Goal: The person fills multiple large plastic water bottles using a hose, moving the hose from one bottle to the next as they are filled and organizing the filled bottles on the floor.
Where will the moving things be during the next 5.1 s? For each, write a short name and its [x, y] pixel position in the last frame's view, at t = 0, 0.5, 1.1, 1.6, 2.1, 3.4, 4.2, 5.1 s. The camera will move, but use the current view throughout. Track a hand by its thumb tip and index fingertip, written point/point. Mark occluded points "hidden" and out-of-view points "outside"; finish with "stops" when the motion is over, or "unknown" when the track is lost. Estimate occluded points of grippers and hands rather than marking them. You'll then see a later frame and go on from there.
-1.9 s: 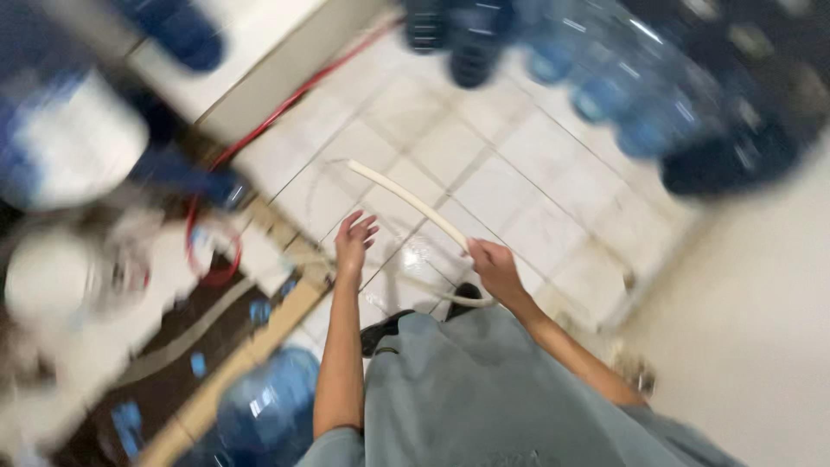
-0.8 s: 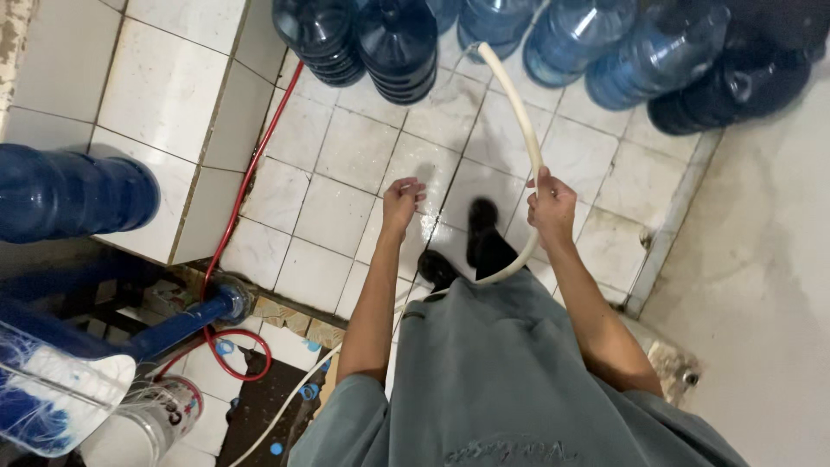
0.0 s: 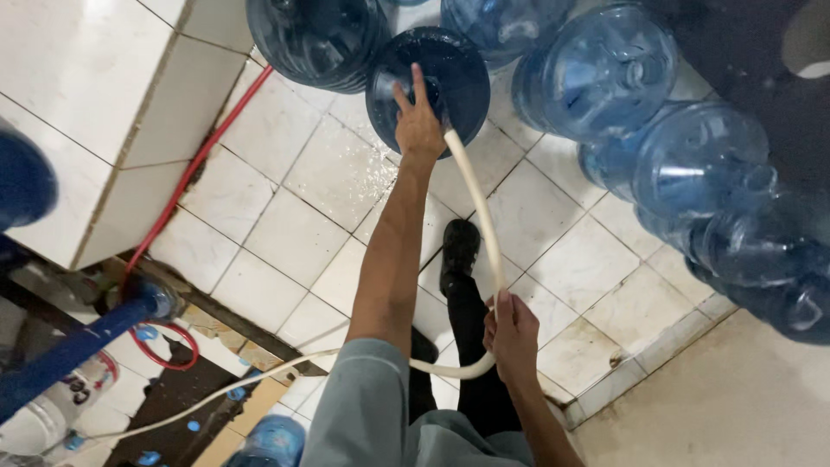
cream-colored hose: [485, 221] [470, 303] outside outside outside outside outside outside
dark blue water bottle with Aqua label: [431, 91] [406, 165] [316, 382] outside outside outside outside outside
left hand: [452, 122]/[413, 69] [414, 211]/[384, 199] outside outside outside outside outside outside
right hand: [506, 292]/[489, 308] [513, 371]/[505, 387] outside outside outside outside outside outside

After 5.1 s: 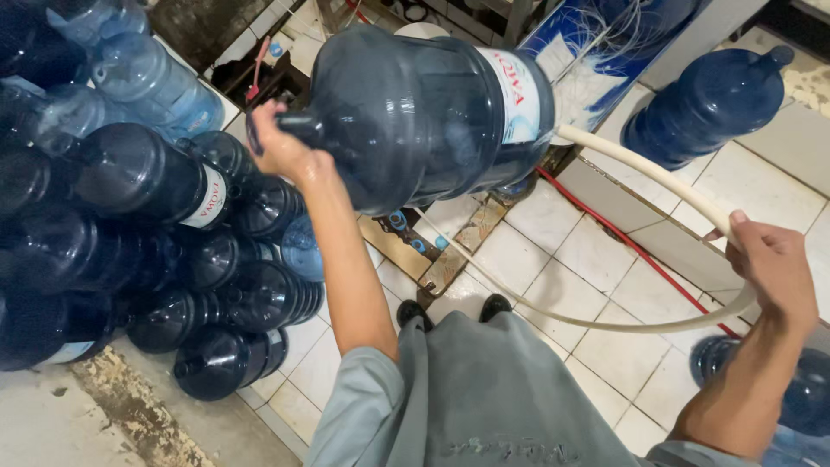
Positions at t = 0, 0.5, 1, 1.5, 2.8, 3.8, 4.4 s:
cream-colored hose: [659, 176] [619, 187] [529, 148] [555, 129] [509, 157] [487, 160] [464, 170]
dark blue water bottle with Aqua label: [421, 119] [452, 169] [422, 158] [400, 148] [164, 206] [89, 175] [102, 168]
left hand: [266, 105]/[261, 107] [508, 128]/[491, 107] [528, 185]/[510, 157] [507, 173]/[486, 151] [138, 149]/[111, 163] [123, 190]/[105, 195] [156, 196]/[109, 214]
right hand: [737, 212]/[714, 237] [721, 243]/[700, 253] [610, 175]/[612, 194] [636, 152]/[640, 174] [569, 169]/[569, 194] [528, 168]/[543, 196] [501, 182]/[511, 208]

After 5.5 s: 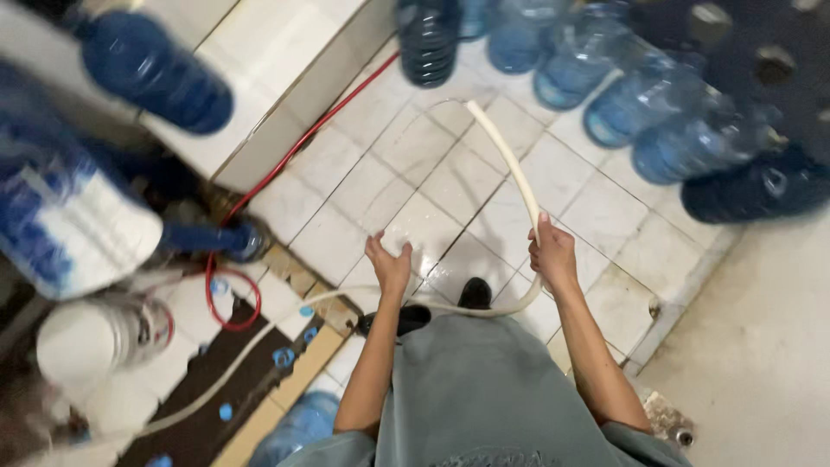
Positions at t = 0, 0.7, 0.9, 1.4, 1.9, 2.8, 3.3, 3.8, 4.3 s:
cream-colored hose: [516, 169] [604, 53] [590, 30] outside outside [537, 36] [483, 47] [279, 123] [122, 280]
dark ribbed water bottle with white marking: [427, 39] [427, 39] [427, 39] [427, 39] outside [475, 10] [385, 151] [255, 284] [172, 381]
left hand: [408, 244]/[380, 231] [427, 182]/[409, 176] [442, 144]/[425, 138] [487, 14]/outside outside outside/[428, 3] [378, 93]/[338, 104] [180, 236]/[161, 273] [110, 350]/[88, 389]
right hand: [545, 215]/[532, 240] [613, 99]/[593, 122] [601, 71]/[584, 96] outside/[545, 14] [550, 1]/[541, 16] [610, 61]/[608, 82] [588, 26]/[586, 54] [356, 45]/[383, 60] [138, 189]/[170, 174]

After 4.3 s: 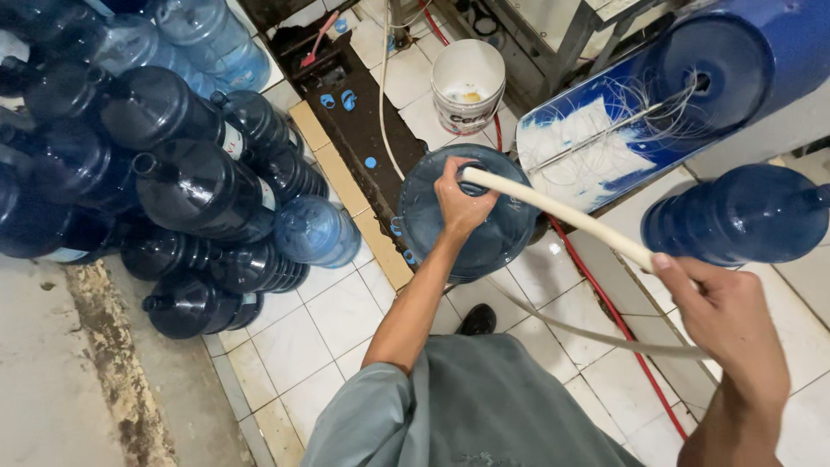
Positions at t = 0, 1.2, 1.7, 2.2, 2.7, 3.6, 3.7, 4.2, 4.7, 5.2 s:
cream-colored hose: [571, 217] [478, 216] [558, 175] [564, 160] [555, 138] [470, 146] [450, 140] [472, 176] [522, 154] [520, 151]
dark ribbed water bottle with white marking: [464, 213] [443, 173] [423, 153] [399, 157] [395, 151] [437, 198] [440, 202] [442, 201] [428, 199] [406, 185]
left hand: [500, 179]/[475, 163] [348, 112]/[329, 116] [295, 118]/[277, 121] [273, 122]/[255, 124] [245, 118]/[235, 122] [445, 184]/[423, 161] [445, 191]/[423, 168] [457, 172]/[433, 149] [388, 150]/[363, 139] [313, 148]/[284, 133]
right hand: [659, 260]/[659, 271] [547, 254]/[553, 278] [630, 227]/[629, 255] [631, 197]/[629, 212] [621, 165]/[617, 183] [544, 164]/[557, 186] [519, 155]/[530, 170] [547, 187]/[557, 207] [604, 183]/[598, 213] [590, 179]/[591, 199]

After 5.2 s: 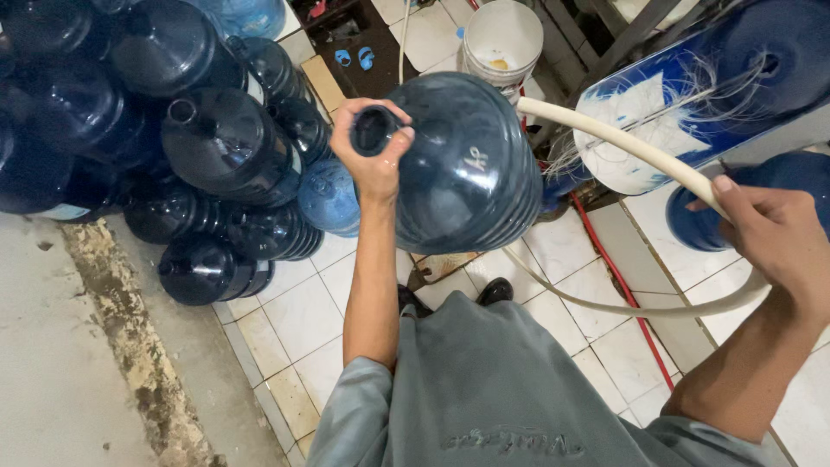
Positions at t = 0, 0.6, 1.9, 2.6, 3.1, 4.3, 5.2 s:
cream-colored hose: [629, 144] [574, 205] [504, 179] [495, 162] [472, 172] [657, 412] [687, 462]
dark ribbed water bottle with white marking: [451, 163] [428, 141] [79, 252] [112, 194] [150, 220] hidden hidden
left hand: [410, 128]/[380, 108] [388, 81]/[358, 86] outside [6, 148]/outside [70, 177]/[39, 182] [607, 399]/[584, 399] [669, 462]/[653, 464]
right hand: [719, 184]/[707, 204] [668, 239]/[653, 256] [541, 196]/[543, 223] [529, 186]/[523, 214] [501, 202]/[504, 234] outside outside

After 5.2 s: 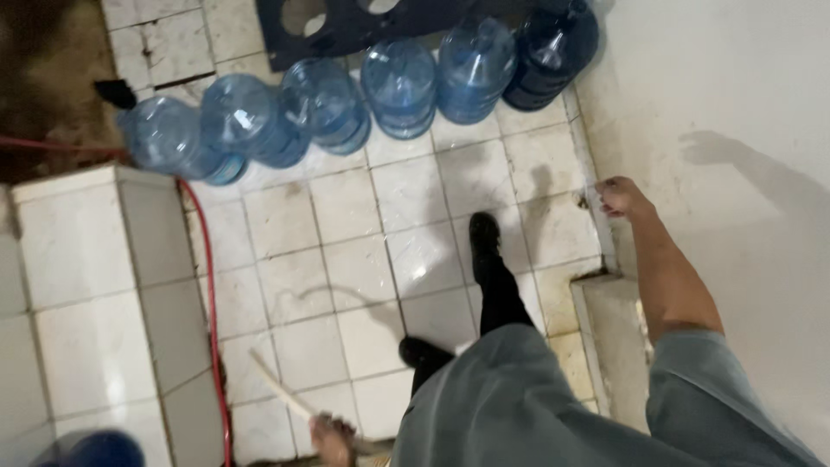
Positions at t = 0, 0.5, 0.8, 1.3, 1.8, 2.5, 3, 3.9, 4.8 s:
cream-colored hose: [288, 396] [301, 378] [308, 368] [320, 352] outside outside outside outside outside
dark blue water bottle: [551, 54] [551, 54] [551, 58] [534, 163] [422, 380] outside outside outside outside
right hand: [592, 183]/[595, 188] [575, 47]/[608, 7] [568, 59]/[582, 46] [540, 168]/[560, 154] [448, 377]/[442, 351] outside outside outside outside

